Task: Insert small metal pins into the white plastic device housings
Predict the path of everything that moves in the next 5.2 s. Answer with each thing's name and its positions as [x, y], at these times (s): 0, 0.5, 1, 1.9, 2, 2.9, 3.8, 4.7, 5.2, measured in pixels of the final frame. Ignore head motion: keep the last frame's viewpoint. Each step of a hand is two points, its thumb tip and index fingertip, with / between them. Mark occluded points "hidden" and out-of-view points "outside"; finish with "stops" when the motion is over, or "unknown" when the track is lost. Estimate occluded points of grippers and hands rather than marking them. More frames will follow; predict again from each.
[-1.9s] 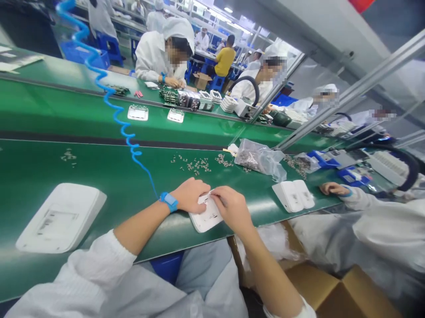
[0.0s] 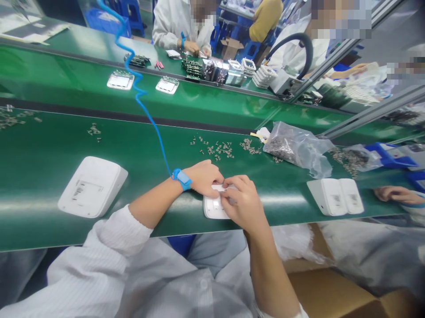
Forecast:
white plastic device housing: [220, 202] [220, 203] [228, 203] [226, 209] [224, 212] [218, 199] [248, 212] [243, 212] [234, 212]
left hand: [218, 194]/[210, 187] [221, 195]/[214, 189] [220, 196]/[213, 189] [222, 199]/[211, 191] [212, 192]/[204, 185] [201, 187]/[199, 178] [217, 204]/[209, 213] [221, 195]/[208, 202] [213, 203]/[206, 201]
right hand: [225, 194]/[223, 201] [226, 193]/[225, 197] [208, 155]/[206, 154] [196, 152]/[190, 148] [187, 149]/[179, 140] [163, 126]/[157, 128] [251, 202]/[248, 201] [242, 206]/[235, 204] [249, 201]/[247, 200]

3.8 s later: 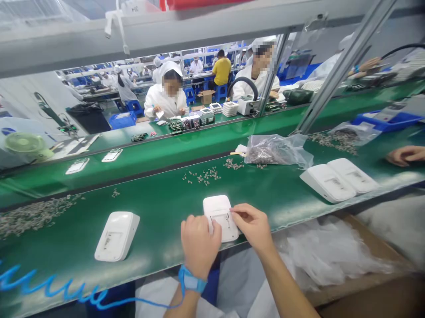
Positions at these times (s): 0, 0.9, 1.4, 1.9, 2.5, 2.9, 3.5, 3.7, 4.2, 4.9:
white plastic device housing: [220, 218] [215, 220] [214, 224] [211, 226] [207, 227] [207, 228] [207, 228] [208, 227] [208, 224] [205, 227]
left hand: [211, 223]/[209, 234] [210, 213]/[204, 224] [208, 223]/[202, 223] [199, 226]/[193, 231] [198, 227]/[194, 225] [198, 227]/[195, 226] [200, 226]/[195, 226] [200, 226]/[196, 226] [199, 226]/[193, 228] [196, 226]/[190, 227]
right hand: [232, 211]/[230, 211] [231, 218]/[225, 218] [238, 211]/[236, 211] [225, 208]/[220, 202] [215, 231]/[216, 235] [211, 232]/[218, 239] [212, 225]/[218, 231] [211, 221]/[216, 231] [212, 221]/[215, 231] [211, 217]/[211, 228]

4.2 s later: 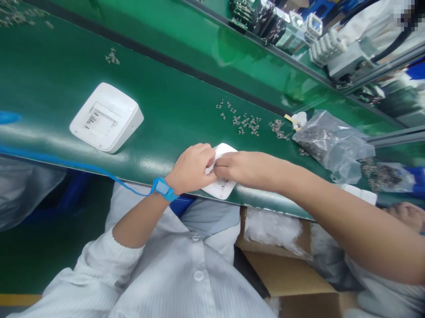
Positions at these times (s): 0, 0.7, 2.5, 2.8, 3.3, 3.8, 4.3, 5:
white plastic device housing: [221, 171] [220, 172] [138, 136] stops
white plastic device housing: [349, 191] [349, 191] [303, 189] [257, 180] [249, 174] [253, 173] [253, 176] [253, 177]
left hand: [212, 168]/[208, 167] [209, 166]/[206, 165] [219, 178]/[222, 171] [241, 181]/[239, 166] [241, 163]/[242, 158] stops
right hand: [229, 171]/[225, 181] [237, 169]/[231, 179] [300, 183]/[294, 180] [256, 170]/[253, 170] [257, 160]/[250, 161] [264, 153]/[261, 148] [254, 132]/[254, 134] [267, 148]/[259, 146]

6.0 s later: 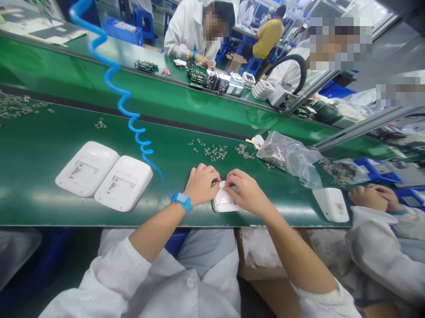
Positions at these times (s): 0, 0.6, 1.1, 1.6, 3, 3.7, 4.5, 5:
white plastic device housing: [232, 197] [229, 198] [228, 198] [229, 200] [232, 200] [230, 197] [167, 204] [134, 178]
white plastic device housing: [332, 204] [332, 204] [332, 204] [332, 204] [332, 204] [332, 204] [324, 203] [320, 202]
left hand: [217, 183]/[218, 186] [219, 187]/[218, 186] [220, 187]/[217, 187] [220, 190]/[218, 188] [219, 189]/[217, 188] [219, 188]/[216, 187] [150, 209]/[143, 194] [133, 189]/[119, 174]
right hand: [229, 188]/[228, 190] [234, 192]/[231, 192] [232, 191]/[228, 194] [233, 190]/[232, 192] [231, 202]/[232, 208] [243, 197]/[238, 199] unknown

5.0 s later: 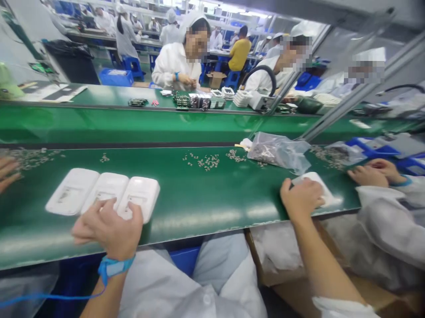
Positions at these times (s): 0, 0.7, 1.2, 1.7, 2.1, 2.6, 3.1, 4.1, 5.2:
white plastic device housing: [315, 189] [216, 195] [214, 200] [210, 204] [211, 204] [214, 201] [214, 203] [218, 202] [219, 202]
left hand: [139, 208]/[125, 197] [220, 201]/[205, 199] [205, 194]/[209, 188] [201, 189]/[204, 190] [202, 189]/[205, 190] [205, 193]/[206, 191] [206, 194]/[206, 193] stops
right hand: [285, 181]/[302, 178] [183, 160]/[187, 158] [207, 172]/[203, 176] [208, 193]/[206, 196] [210, 192]/[209, 195] [212, 195]/[209, 199] [215, 195]/[210, 197] [216, 205]/[218, 211] [217, 205]/[217, 212]

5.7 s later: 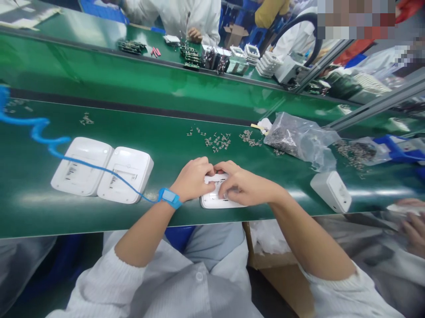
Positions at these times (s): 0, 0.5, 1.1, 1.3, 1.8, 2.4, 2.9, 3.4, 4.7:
white plastic device housing: [223, 192] [197, 188] [144, 181] [138, 176] [134, 177] stops
white plastic device housing: [332, 192] [332, 192] [319, 190] [282, 190] [219, 200] [226, 189] [223, 191] stops
left hand: [212, 182]/[211, 179] [179, 189]/[179, 184] [127, 186]/[107, 177] [147, 182]/[126, 169] [210, 191]/[214, 182] [210, 174]/[213, 175] [212, 175]/[211, 178] [212, 176]/[211, 180] [212, 182]/[210, 179]
right hand: [231, 191]/[223, 201] [289, 170]/[293, 166] [302, 183]/[332, 180] [274, 185]/[288, 174] [226, 130]/[228, 131] [235, 138]/[232, 134] [224, 179]/[221, 183] [219, 179]/[219, 180] [227, 176]/[224, 176]

